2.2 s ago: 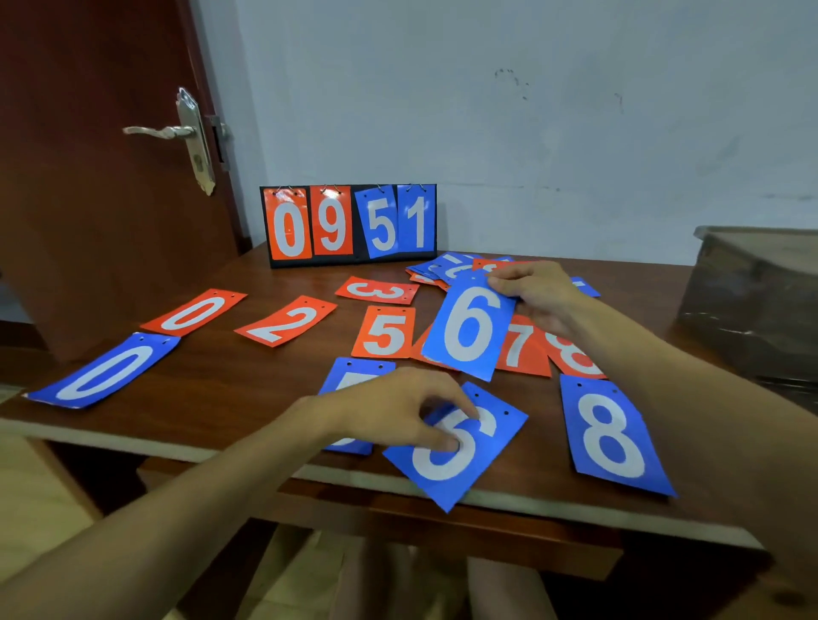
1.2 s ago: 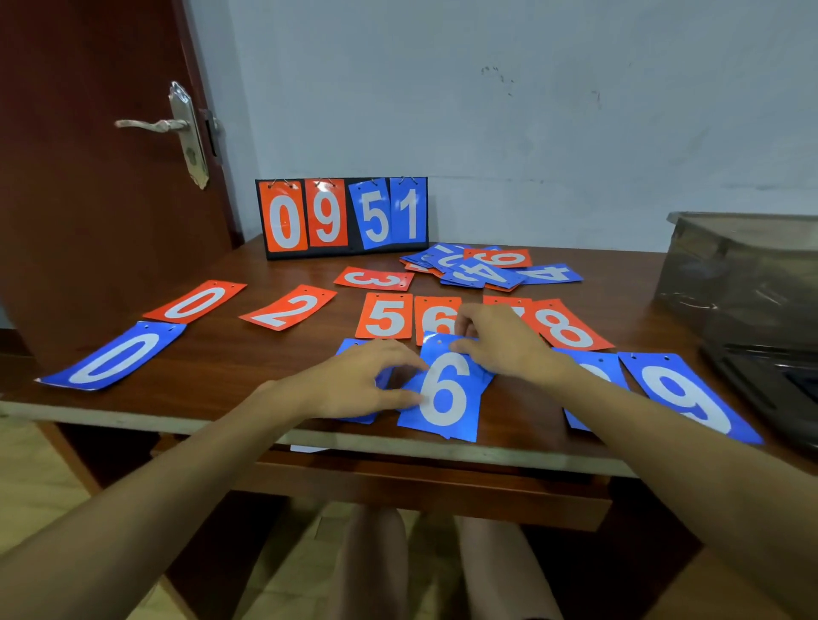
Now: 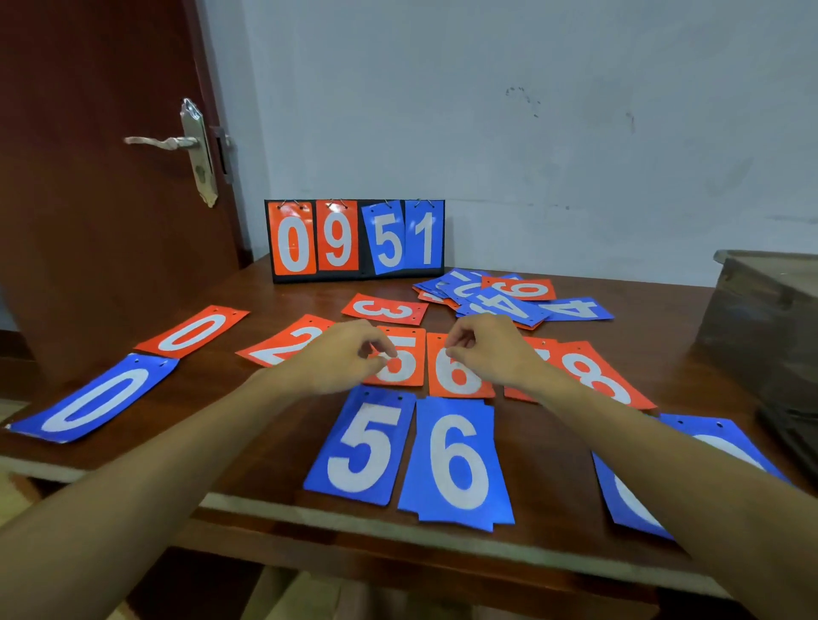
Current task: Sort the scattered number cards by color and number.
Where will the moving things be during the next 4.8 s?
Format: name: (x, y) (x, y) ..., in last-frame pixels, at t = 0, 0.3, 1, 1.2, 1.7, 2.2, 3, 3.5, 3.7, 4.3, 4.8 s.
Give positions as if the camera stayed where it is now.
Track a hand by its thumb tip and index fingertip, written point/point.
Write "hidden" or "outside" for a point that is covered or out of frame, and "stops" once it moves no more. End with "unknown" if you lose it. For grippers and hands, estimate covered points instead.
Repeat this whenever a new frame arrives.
red 3 card: (385, 309) (385, 309) (371, 286) (375, 261) (405, 281) (386, 290) (229, 306) (25, 300) (44, 302) (132, 309) (341, 316)
blue 0 card: hidden hidden (454, 281) (459, 272) (419, 266) (410, 293) (288, 314) (185, 368) (131, 394) (115, 397) (115, 397)
left hand: (388, 358)/(401, 353) (394, 302)/(402, 301) (376, 269)/(369, 263) (366, 240)/(361, 233) (385, 254)/(387, 259) (398, 281)/(382, 262) (264, 329)/(247, 295) (41, 291)/(39, 278) (62, 296)/(51, 274) (157, 310)/(150, 288) (327, 306)/(343, 299)
right hand: (448, 350)/(446, 348) (454, 315)/(461, 305) (455, 284)/(460, 293) (475, 268)/(469, 266) (444, 287)/(437, 279) (442, 288)/(450, 301) (309, 287)/(314, 274) (198, 334)/(201, 321) (145, 358)/(155, 342) (217, 269)/(218, 272) (370, 286)/(376, 279)

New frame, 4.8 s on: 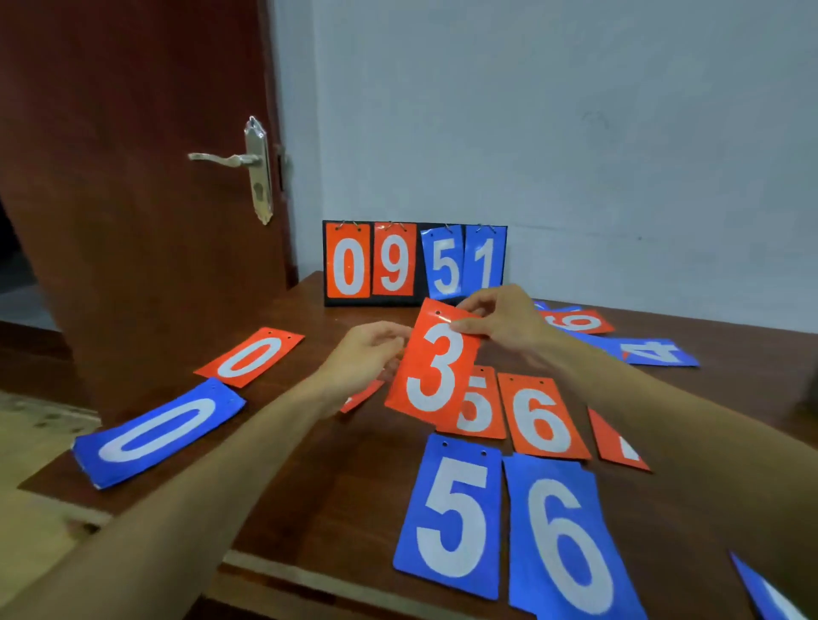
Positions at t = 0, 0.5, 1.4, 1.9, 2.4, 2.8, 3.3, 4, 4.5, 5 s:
red 3 card: (435, 364) (418, 417) (402, 384) (416, 375) stops
red 2 card: (362, 395) (373, 357) (359, 360) (345, 371) stops
blue 4 card: (571, 342) (571, 342) (571, 342) (548, 341) (547, 330) (563, 344) (563, 347) (572, 332) (546, 308) (530, 284)
second blue 4 card: (652, 352) (652, 352) (652, 352) (652, 352) (652, 352) (652, 352) (652, 352) (637, 351) (672, 289) (566, 317)
red 6 card: (575, 321) (575, 321) (575, 321) (575, 321) (556, 321) (563, 323) (574, 326) stops
left hand: (400, 342)/(417, 336) (388, 379)/(395, 362) (357, 381)/(365, 372) (484, 333)/(494, 336) (513, 328)/(524, 331) (545, 332)/(535, 345) (575, 334)/(565, 341) (569, 332)/(559, 329) (535, 309)/(539, 307) (521, 300)/(527, 300)
right hand: (448, 323)/(454, 316) (431, 372)/(432, 363) (420, 346)/(431, 339) (531, 357)/(545, 340) (566, 327)/(560, 324) (571, 343)/(593, 350) (596, 351)/(582, 345) (643, 360)/(684, 356) (691, 315)/(701, 301) (571, 344)/(584, 331)

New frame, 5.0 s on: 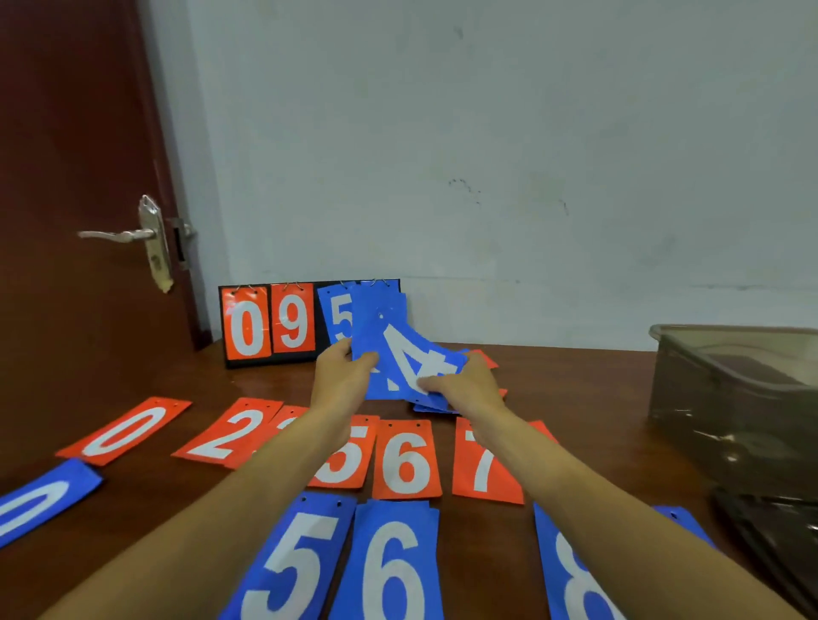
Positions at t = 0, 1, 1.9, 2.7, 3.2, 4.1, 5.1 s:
blue 4 card: (378, 335) (279, 435) (221, 549) stops
second blue 4 card: (417, 362) (289, 430) (221, 549) stops
red 6 card: (481, 359) (481, 359) (481, 359) (452, 375) (479, 376) (414, 420) (441, 428)
blue 3 card: hidden hidden (414, 399) (435, 390) (424, 372) (388, 362) (404, 409)
left hand: (370, 350)/(377, 350) (282, 440)/(288, 420) (270, 436)/(284, 419) (437, 402)/(412, 392) (402, 380)/(406, 385) (389, 369)/(390, 345) (422, 403)/(417, 392)
right hand: (421, 386)/(436, 372) (313, 380)/(319, 370) (325, 422)/(327, 424) (440, 388)/(457, 383) (485, 376)/(478, 374) (415, 386)/(420, 333) (455, 390)/(462, 379)

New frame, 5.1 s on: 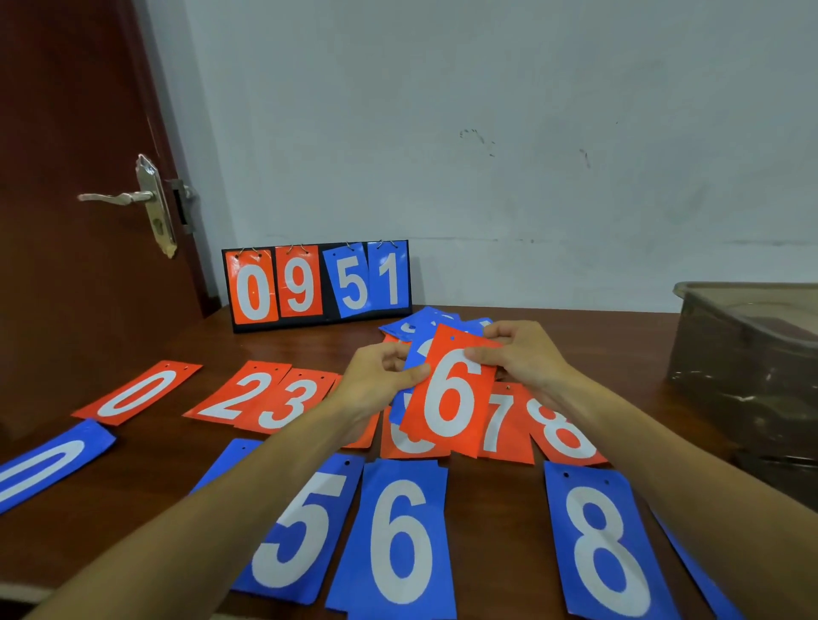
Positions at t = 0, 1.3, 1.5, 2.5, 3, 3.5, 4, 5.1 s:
red 6 card: (450, 390) (407, 422) stops
blue 3 card: (412, 371) (375, 374) (407, 370) (166, 476) (147, 486) stops
blue 7 card: hidden hidden hidden (441, 330) (441, 330) (441, 330) (443, 329) (430, 403)
left hand: (430, 364)/(425, 353) (371, 359)/(362, 358) (402, 356)/(391, 353) (133, 487)/(127, 450) (186, 434)/(193, 417) (400, 355)/(407, 356) (424, 358)/(430, 350) (430, 370)/(419, 351)
right hand: (465, 352)/(472, 340) (406, 330)/(410, 324) (418, 338)/(422, 324) (200, 443)/(213, 422) (249, 409)/(250, 407) (451, 357)/(456, 349) (447, 351)/(456, 334) (433, 354)/(435, 324)

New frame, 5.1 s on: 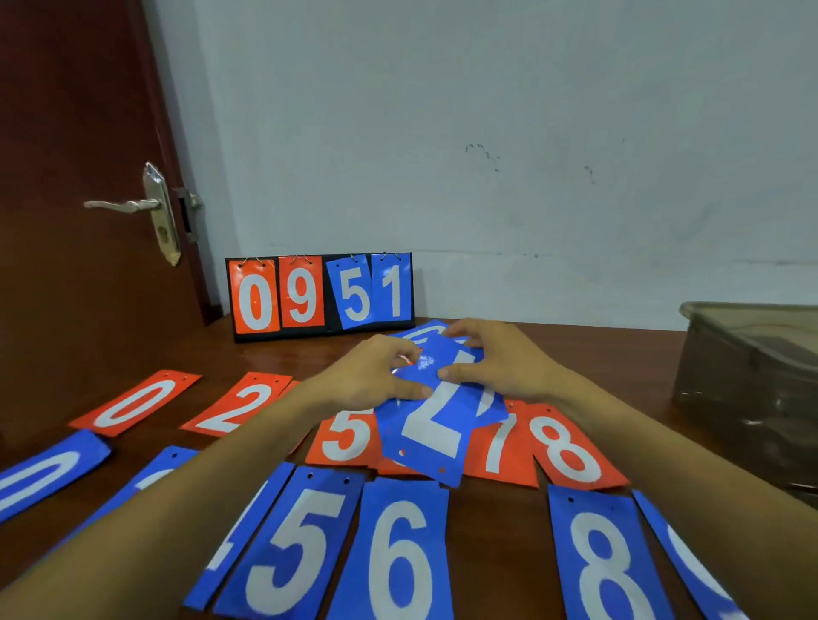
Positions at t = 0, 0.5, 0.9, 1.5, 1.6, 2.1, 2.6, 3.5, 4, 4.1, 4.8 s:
blue 7 card: (432, 422) (433, 363) (407, 399) (426, 402) (426, 421) (514, 543) (516, 568) stops
blue 5 card: (428, 364) (411, 342) (386, 363) (362, 393) (385, 396) (411, 436) (398, 444) (325, 521) (317, 530) stops
blue 2 card: hidden hidden hidden (475, 345) (475, 345) (475, 345) (475, 345) (475, 345) (475, 345) (475, 345) (449, 344)
left hand: (433, 388)/(422, 367) (426, 392)/(429, 374) (388, 379)/(372, 366) (351, 376)/(362, 373) (389, 401)/(389, 389) (414, 433)/(412, 415) (398, 445)/(393, 435) (253, 450)/(267, 443) (350, 388)/(362, 391) (373, 377)/(384, 380) (419, 359)/(427, 360)
right hand: (436, 371)/(438, 340) (459, 351)/(467, 351) (426, 372)/(451, 347) (439, 406)/(440, 372) (436, 428)/(433, 389) (522, 474)/(518, 452) (489, 484)/(489, 448) (329, 479)/(333, 461) (417, 398)/(417, 398) (440, 381)/(445, 377) (456, 350)/(458, 346)

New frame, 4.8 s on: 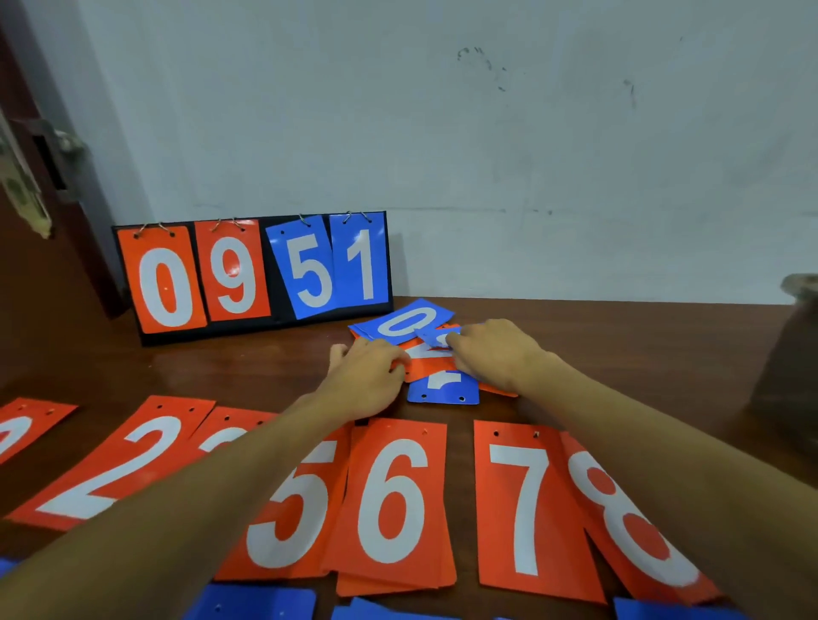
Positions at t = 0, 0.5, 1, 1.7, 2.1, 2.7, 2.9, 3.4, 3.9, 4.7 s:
blue 2 card: (442, 336) (438, 368) outside outside outside hidden hidden hidden hidden hidden
second blue 2 card: hidden (391, 345) (258, 553) outside outside outside outside outside outside outside
left hand: (401, 359)/(412, 358) (376, 348)/(395, 342) (315, 396)/(327, 376) outside outside outside outside outside outside (297, 395)/(316, 394)
right hand: (452, 345)/(453, 337) (433, 385)/(429, 351) (398, 421)/(410, 391) (189, 499)/(206, 477) (7, 515)/(6, 494) outside outside outside outside (419, 392)/(415, 393)

